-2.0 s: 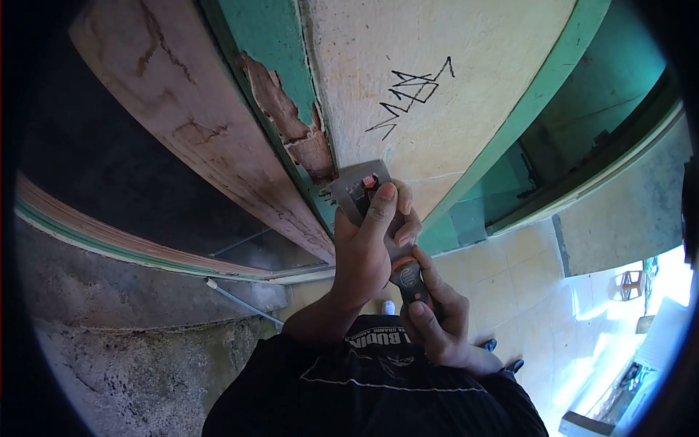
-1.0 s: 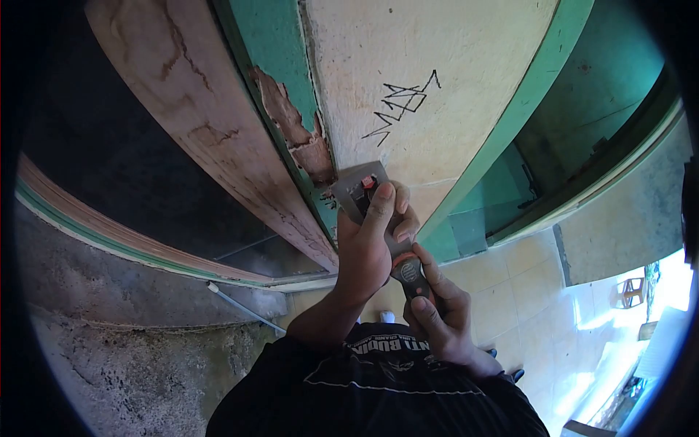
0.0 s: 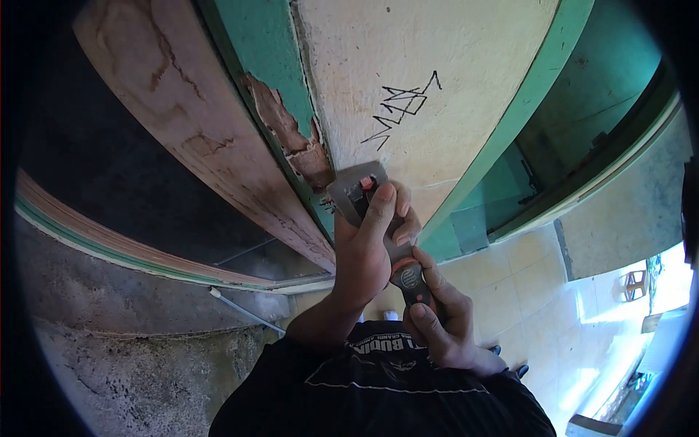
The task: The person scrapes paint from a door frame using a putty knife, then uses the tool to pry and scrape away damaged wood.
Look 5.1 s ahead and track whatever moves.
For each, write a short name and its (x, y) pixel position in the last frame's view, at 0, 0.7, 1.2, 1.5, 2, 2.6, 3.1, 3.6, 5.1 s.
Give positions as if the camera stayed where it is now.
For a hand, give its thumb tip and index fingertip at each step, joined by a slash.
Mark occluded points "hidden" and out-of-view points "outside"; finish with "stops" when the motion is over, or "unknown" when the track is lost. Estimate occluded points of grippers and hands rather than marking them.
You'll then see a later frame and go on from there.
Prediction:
putty knife with black and orange handle: (392, 243) (389, 250) (386, 250) (387, 249) (391, 248) (390, 248) (389, 248) (391, 245) (381, 257)
left hand: (380, 185)/(394, 207) (380, 191)/(392, 216) (377, 192)/(391, 218) (376, 189)/(392, 215) (383, 193)/(394, 215) (383, 183)/(395, 211) (381, 185)/(395, 210) (388, 186)/(395, 207) (375, 201)/(383, 220)
right hand: (414, 305)/(413, 256) (407, 306)/(412, 257) (403, 309)/(410, 260) (404, 308)/(411, 258) (406, 309)/(413, 259) (405, 308)/(412, 256) (405, 311)/(411, 261) (408, 311)/(412, 257) (395, 307)/(400, 263)

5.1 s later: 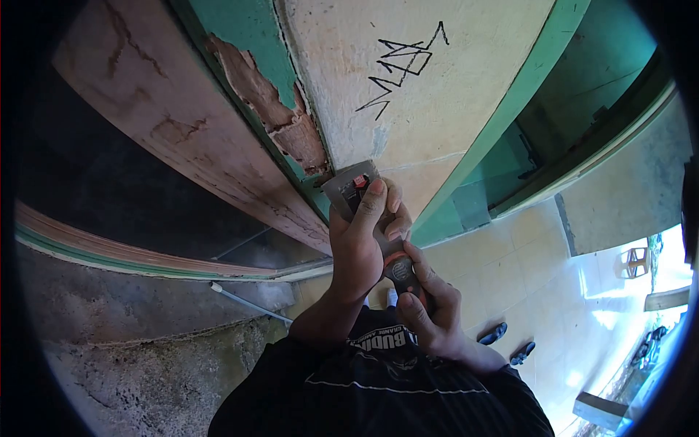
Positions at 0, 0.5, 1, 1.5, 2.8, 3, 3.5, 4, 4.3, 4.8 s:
putty knife with black and orange handle: (386, 241) (376, 243) (372, 245) (384, 237) stops
right hand: (404, 296)/(406, 247) (395, 300)/(402, 246) (387, 304)/(394, 254) (396, 291)/(401, 241) (402, 302)/(406, 248) stops

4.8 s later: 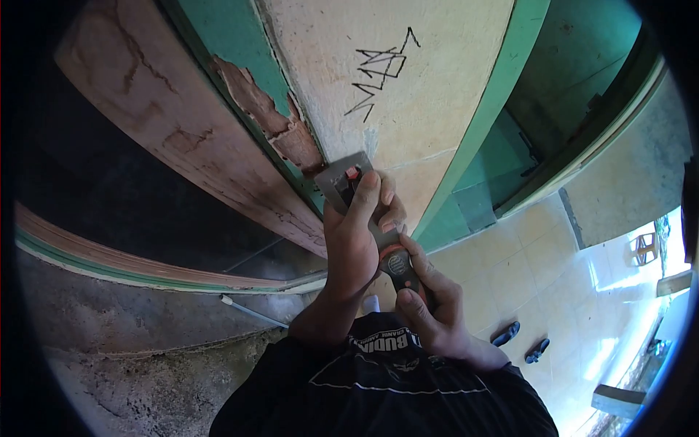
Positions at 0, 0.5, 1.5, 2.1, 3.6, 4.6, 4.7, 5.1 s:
left hand: (367, 170)/(381, 196) (367, 166)/(379, 190) (366, 162)/(383, 188) (367, 163)/(385, 190) (360, 151)/(376, 173) (372, 171)/(385, 196) stops

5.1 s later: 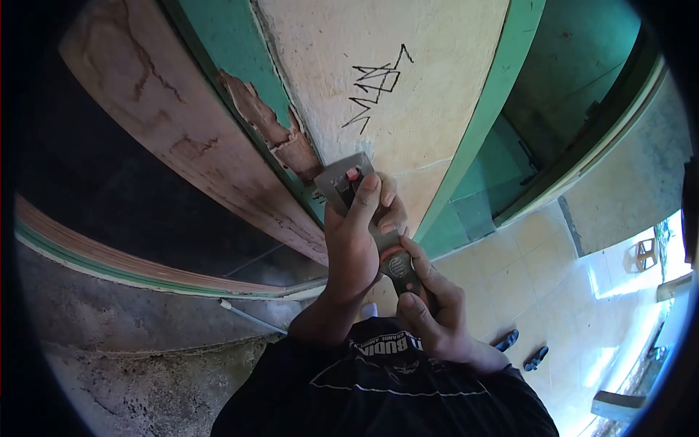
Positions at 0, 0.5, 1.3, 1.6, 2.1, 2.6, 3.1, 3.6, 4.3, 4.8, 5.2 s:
putty knife with black and orange handle: (382, 237) (383, 234) (380, 238) (381, 238) (382, 235) (375, 246) (367, 248) (367, 247) stops
left hand: (371, 178)/(380, 200) (365, 171)/(378, 195) (365, 173)/(377, 195) (365, 175)/(379, 197) (369, 171)/(382, 193) (364, 186)/(372, 205) (353, 189)/(364, 208) (352, 189)/(364, 210) (356, 182)/(369, 208) (357, 186)/(368, 209) (359, 186)/(372, 212)
right hand: (402, 299)/(404, 246) (402, 295)/(404, 240) (398, 300)/(400, 246) (400, 302)/(400, 245) (399, 300)/(398, 244) (393, 303)/(395, 248) (381, 303)/(386, 255) (382, 300)/(387, 254) (383, 304)/(389, 256) (384, 304)/(390, 254) (386, 299)/(392, 251)

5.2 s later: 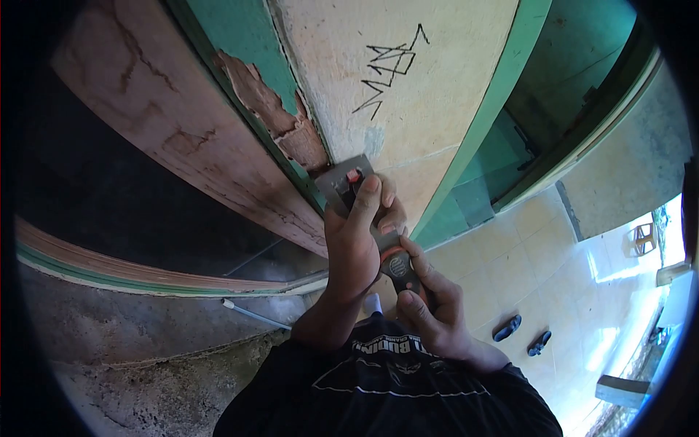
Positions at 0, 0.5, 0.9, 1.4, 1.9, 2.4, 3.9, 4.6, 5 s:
putty knife with black and orange handle: (384, 237) (384, 236) (379, 238) (367, 239) (371, 242) (377, 233) (369, 269) (367, 262) (372, 268)
left hand: (370, 176)/(384, 203) (370, 173)/(384, 201) (364, 170)/(379, 194) (343, 198)/(369, 180) (352, 199)/(377, 184) (312, 252)/(347, 242) (398, 311)/(378, 282) (394, 303)/(400, 310) (400, 308)/(405, 316)
right hand: (401, 293)/(404, 242) (399, 296)/(402, 244) (394, 294)/(397, 242) (387, 305)/(386, 247) (389, 300)/(393, 241) (396, 290)/(388, 245) (327, 275)/(357, 241) (319, 256)/(352, 237) (336, 256)/(346, 245)

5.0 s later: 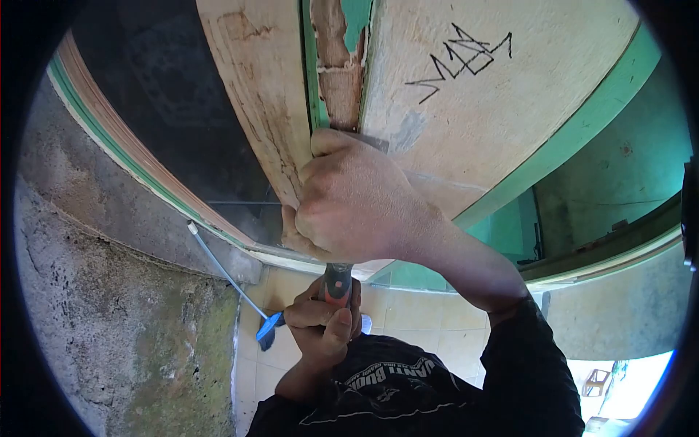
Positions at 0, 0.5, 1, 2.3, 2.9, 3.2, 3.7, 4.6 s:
putty knife with black and orange handle: (341, 258) (340, 257) (342, 260) (349, 254) (345, 258) (347, 261) (342, 259) (406, 281)
left hand: (346, 314)/(345, 327) (346, 319)/(344, 327) (352, 325)/(346, 326) (370, 281)/(358, 302) (361, 280)/(349, 302) (368, 282)/(355, 303) (363, 297)/(348, 317) (360, 344)/(366, 339)
right hand: (313, 226)/(328, 221) (306, 226)/(325, 220) (305, 223)/(324, 219) (305, 208)/(341, 213) (305, 208)/(337, 215) (302, 215)/(343, 224) (292, 203)/(336, 212) (393, 298)/(379, 302)

